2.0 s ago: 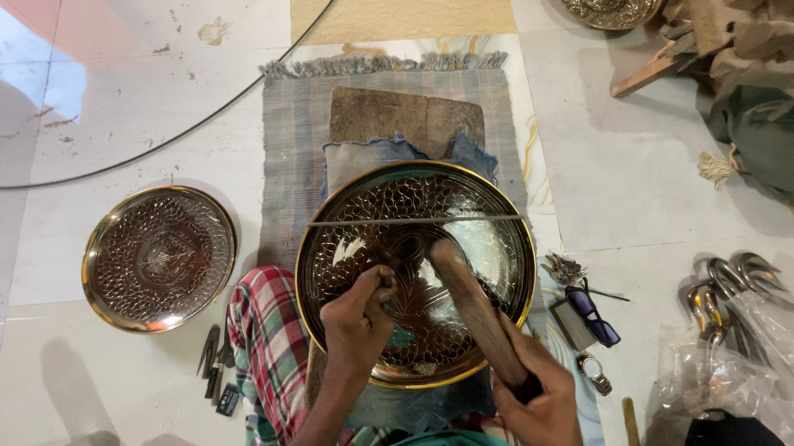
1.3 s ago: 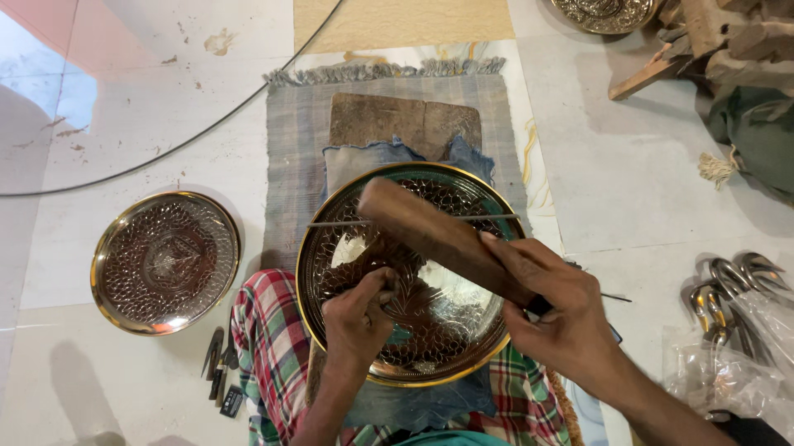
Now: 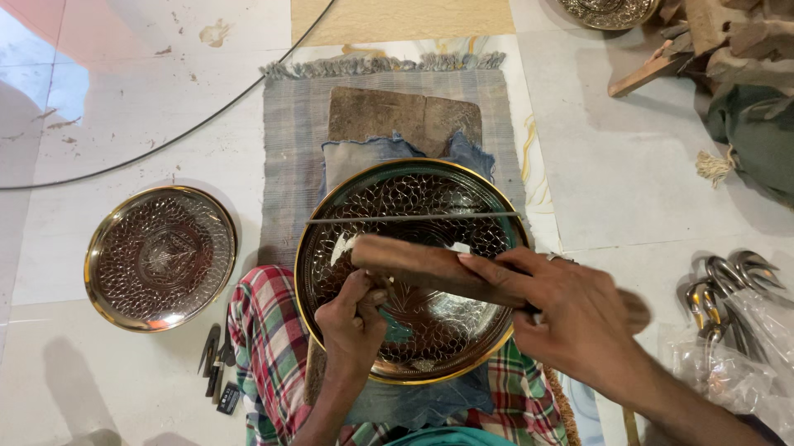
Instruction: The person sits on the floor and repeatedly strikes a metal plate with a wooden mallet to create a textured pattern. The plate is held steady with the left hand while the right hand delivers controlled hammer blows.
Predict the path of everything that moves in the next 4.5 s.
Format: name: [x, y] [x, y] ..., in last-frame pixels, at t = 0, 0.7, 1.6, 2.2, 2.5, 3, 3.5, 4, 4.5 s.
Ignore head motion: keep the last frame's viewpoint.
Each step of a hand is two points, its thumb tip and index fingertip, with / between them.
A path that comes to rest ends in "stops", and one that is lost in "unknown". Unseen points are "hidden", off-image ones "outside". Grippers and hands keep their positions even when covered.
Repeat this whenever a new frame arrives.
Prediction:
wooden stick mallet: [496, 281] [456, 261] [501, 361] [485, 277] [462, 270] [434, 269] [512, 261] [551, 350] [522, 328]
small metal chisel: [376, 284] [386, 283] [420, 299] [380, 291] [380, 294] [380, 298] [380, 302] [431, 256] [453, 265]
left hand: [370, 288]/[378, 274] [368, 296]/[387, 273] [387, 298]/[434, 294] [378, 300]/[381, 277] [372, 306]/[364, 284] [388, 310]/[371, 285] [385, 303]/[382, 285] [430, 266]/[441, 247] [423, 267]/[469, 261]
right hand: [528, 320]/[471, 251] [513, 306]/[474, 240] [503, 409]/[508, 360] [523, 313]/[467, 257] [501, 300]/[415, 262] [466, 290]/[389, 260] [544, 296]/[463, 253] [520, 405]/[549, 352] [517, 380]/[542, 330]

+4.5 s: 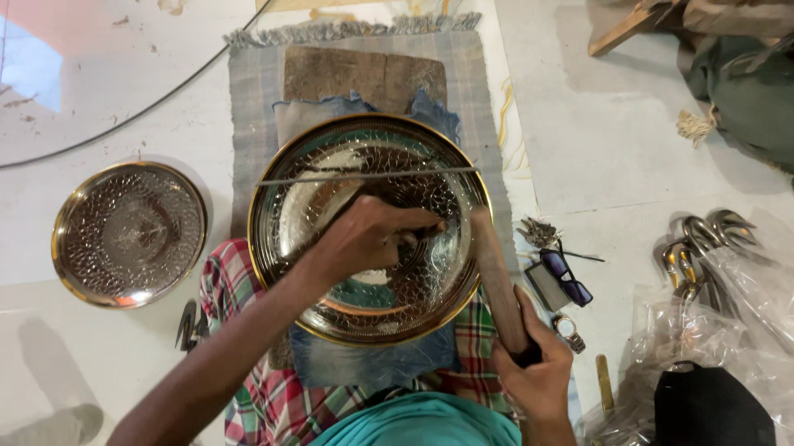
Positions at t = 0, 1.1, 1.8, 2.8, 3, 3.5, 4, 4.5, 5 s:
wooden stick mallet: [501, 295] [491, 287] [478, 290] [482, 287] [485, 294] [487, 314] [495, 286] [502, 254] [473, 226]
small metal chisel: [426, 232] [422, 237] [410, 238] [396, 251] [381, 245] [415, 231] [426, 241] [386, 236] [393, 234]
left hand: [396, 235]/[440, 227] [389, 232]/[435, 234] [375, 236]/[419, 233] [365, 260]/[400, 245] [361, 234]/[383, 228] [389, 236]/[423, 216] [386, 241]/[437, 232] [376, 244]/[389, 220] [377, 247]/[393, 217]
right hand: [496, 345]/[520, 296] [502, 342]/[510, 284] [494, 345]/[498, 288] [499, 341]/[510, 281] [496, 349]/[504, 293] [473, 355]/[499, 308] [502, 341]/[513, 291] [509, 314]/[517, 240] [527, 277]/[495, 206]

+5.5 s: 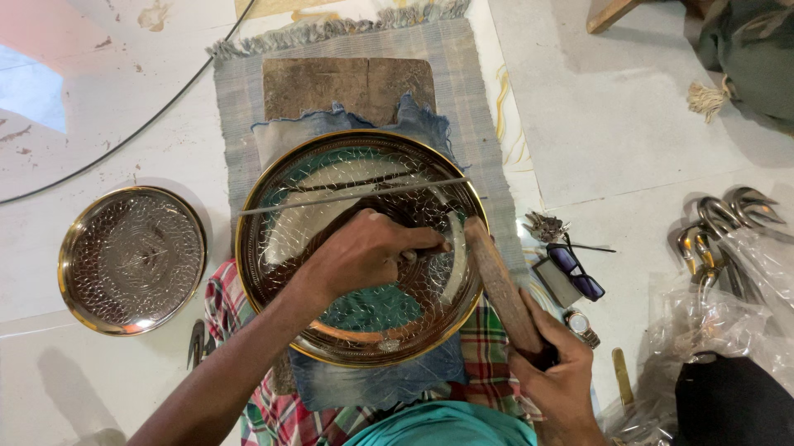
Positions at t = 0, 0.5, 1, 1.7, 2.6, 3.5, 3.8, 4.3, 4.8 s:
wooden stick mallet: [509, 301] [511, 272] [521, 233] [490, 260] [456, 211] [539, 316] [521, 271] [506, 235] [496, 258]
small metal chisel: [431, 250] [428, 247] [386, 257] [416, 242] [373, 258] [428, 256] [423, 248] [379, 267] [415, 245]
left hand: [393, 254]/[440, 242] [393, 254]/[429, 242] [387, 265]/[387, 238] [388, 259]/[416, 234] [372, 265]/[379, 251] [393, 260]/[439, 247] [391, 264]/[428, 242] [383, 277]/[378, 253] [389, 261]/[413, 238]
right hand: [510, 357]/[524, 293] [529, 326]/[540, 267] [545, 268]/[481, 212] [508, 318]/[501, 245] [520, 274]/[477, 198] [519, 356]/[554, 307] [530, 330]/[531, 274] [550, 255]/[462, 216] [511, 317]/[511, 245]

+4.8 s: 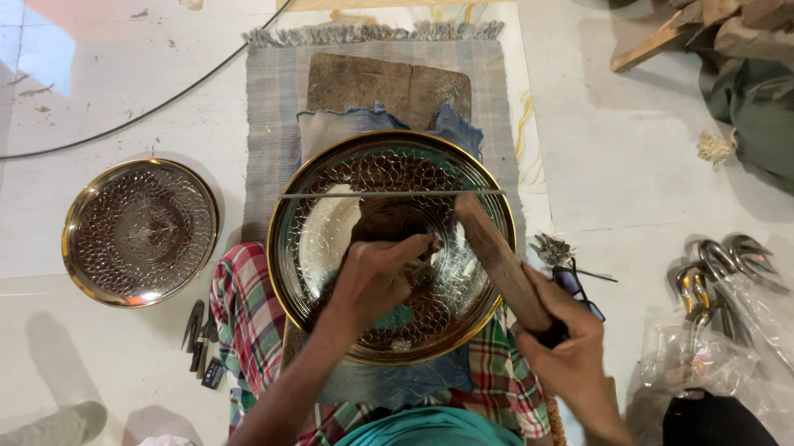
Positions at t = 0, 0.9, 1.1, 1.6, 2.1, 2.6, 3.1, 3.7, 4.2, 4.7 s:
wooden stick mallet: [509, 273] [523, 257] [503, 260] [537, 328] [519, 260] [487, 246] [527, 303] [512, 249] [508, 320] [541, 246]
small metal chisel: [427, 250] [388, 267] [402, 267] [436, 264] [412, 255] [408, 256] hidden hidden [432, 269] [398, 262]
left hand: [399, 264]/[426, 244] [386, 268]/[394, 247] [390, 267]/[403, 245] [401, 266]/[446, 256] [393, 265]/[419, 241] [398, 261]/[414, 241] [399, 272]/[432, 245] [389, 269]/[401, 252] [399, 272]/[439, 263] [396, 272]/[401, 246]
right hand: [517, 331]/[526, 261] [539, 295]/[486, 237] [540, 300]/[485, 241] [523, 377]/[547, 325] [549, 307]/[528, 249] [528, 298]/[498, 224] [526, 337]/[528, 285] [537, 279]/[476, 227] [524, 361]/[546, 306] [555, 283]/[495, 230]

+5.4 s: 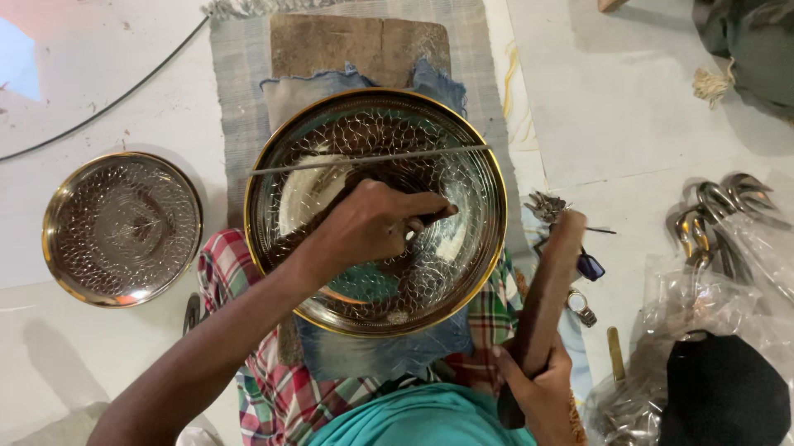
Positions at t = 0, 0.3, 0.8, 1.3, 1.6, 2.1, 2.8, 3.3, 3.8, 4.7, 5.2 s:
wooden stick mallet: [543, 310] [517, 263] [549, 294] [509, 310] [509, 289] [510, 277] [522, 348] [511, 288] [502, 292] [540, 321] [523, 254]
small metal chisel: [437, 217] [440, 218] [451, 236] [452, 250] [445, 225] [443, 234] [435, 274] [441, 231] [438, 239] [440, 258] [422, 232]
left hand: [398, 223]/[449, 207] [405, 220]/[453, 210] [414, 229]/[464, 231] [423, 239]/[455, 246] [416, 231]/[459, 220] [410, 233]/[456, 230] [420, 251]/[420, 266] [395, 232]/[451, 224] [403, 234]/[450, 232] [410, 249]/[445, 253] [383, 242]/[431, 222]
right hand: [498, 353]/[517, 334] [513, 329]/[526, 312] [497, 333]/[516, 320] [481, 335]/[497, 320] [494, 341]/[499, 310] [510, 319]/[517, 301] [498, 308]/[515, 291] [491, 328]/[504, 313] [498, 336]/[509, 309] [511, 321]/[515, 311] [519, 295]/[515, 266]

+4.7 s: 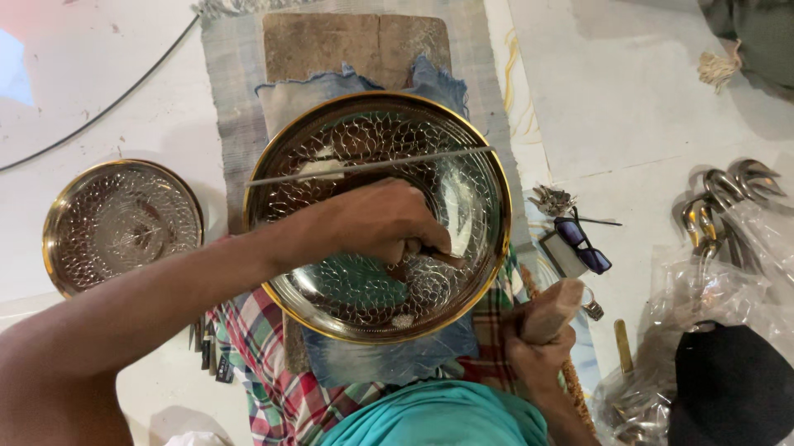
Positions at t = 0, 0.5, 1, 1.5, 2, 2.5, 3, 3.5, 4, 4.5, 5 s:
wooden stick mallet: [546, 316] [528, 251] [538, 219] [506, 277] [503, 262] [493, 299] [547, 264] [505, 279] [505, 287] [514, 234] [469, 184]
small metal chisel: [444, 258] [425, 233] [385, 226] [433, 222] [436, 229] [443, 250] [430, 225] [436, 235] [442, 250] [420, 226] [392, 222]
left hand: [414, 250]/[449, 253] [386, 243]/[434, 222] [371, 231]/[388, 205] [400, 230]/[445, 214] [410, 232]/[449, 228] [419, 231]/[445, 246] [403, 231]/[446, 222] [414, 236]/[448, 237] [420, 234]/[450, 248] [394, 232]/[434, 220] [368, 236]/[388, 213]
right hand: [518, 316]/[521, 307] [525, 292]/[520, 263] [547, 250]/[546, 220] [482, 324]/[491, 295] [510, 308]/[516, 294] [489, 335]/[501, 304] [504, 291]/[515, 284] [495, 315]/[508, 280] [500, 321]/[512, 292] [520, 279]/[520, 255] [513, 234]/[501, 192]

